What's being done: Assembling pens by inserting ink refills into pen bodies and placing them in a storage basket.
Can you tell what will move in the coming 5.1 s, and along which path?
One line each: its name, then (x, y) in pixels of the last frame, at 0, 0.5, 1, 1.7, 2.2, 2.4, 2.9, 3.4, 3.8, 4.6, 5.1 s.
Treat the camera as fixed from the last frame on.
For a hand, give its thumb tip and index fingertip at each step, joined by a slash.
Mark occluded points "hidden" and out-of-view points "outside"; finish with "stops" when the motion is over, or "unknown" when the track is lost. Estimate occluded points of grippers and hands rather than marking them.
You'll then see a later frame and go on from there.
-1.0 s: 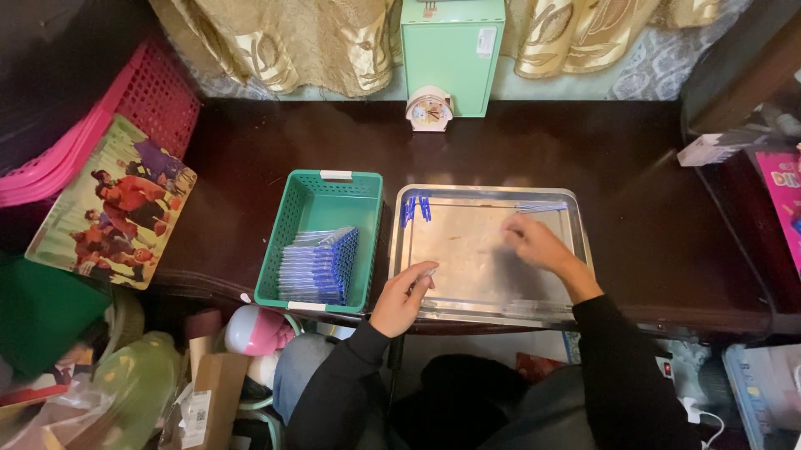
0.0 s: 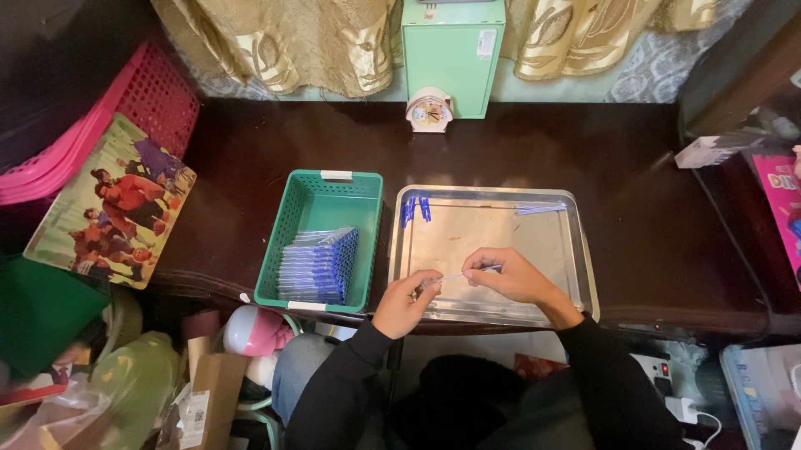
blue pen cap: hidden hidden hidden hidden (433, 204) (445, 201) (472, 234) (471, 268) (465, 274) (447, 287) (444, 287)
right hand: (470, 278)/(463, 273) (467, 277)/(460, 257) (450, 226)/(447, 216) (428, 210)/(435, 205) (431, 213)/(438, 212) (442, 207)/(446, 212) (482, 231)/(483, 234) (484, 268)/(488, 271) (477, 272)/(482, 277) (458, 288)/(461, 286) (459, 286)/(452, 272)

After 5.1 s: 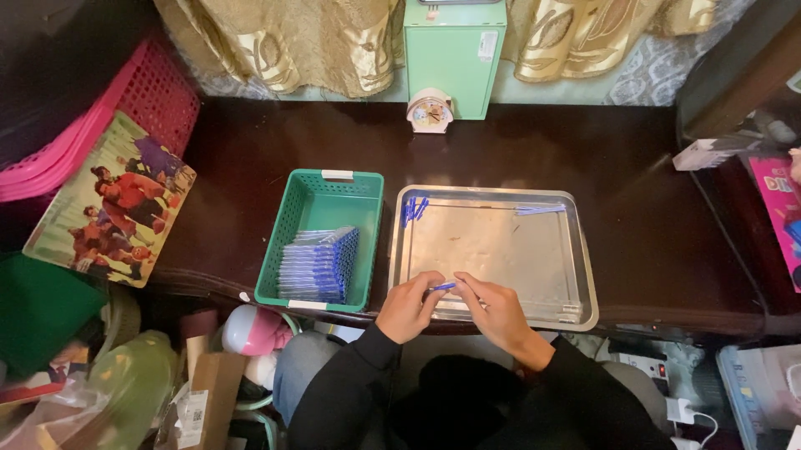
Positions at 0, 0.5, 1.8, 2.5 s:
clear pen barrel: (431, 289) (426, 287) (304, 247) (305, 247)
left hand: (442, 292)/(443, 282) (420, 291)/(428, 283) (302, 261)/(310, 253) (298, 264)/(305, 249)
right hand: (459, 286)/(453, 271) (458, 289)/(449, 287) (452, 316)/(441, 312) (452, 321)/(443, 311)

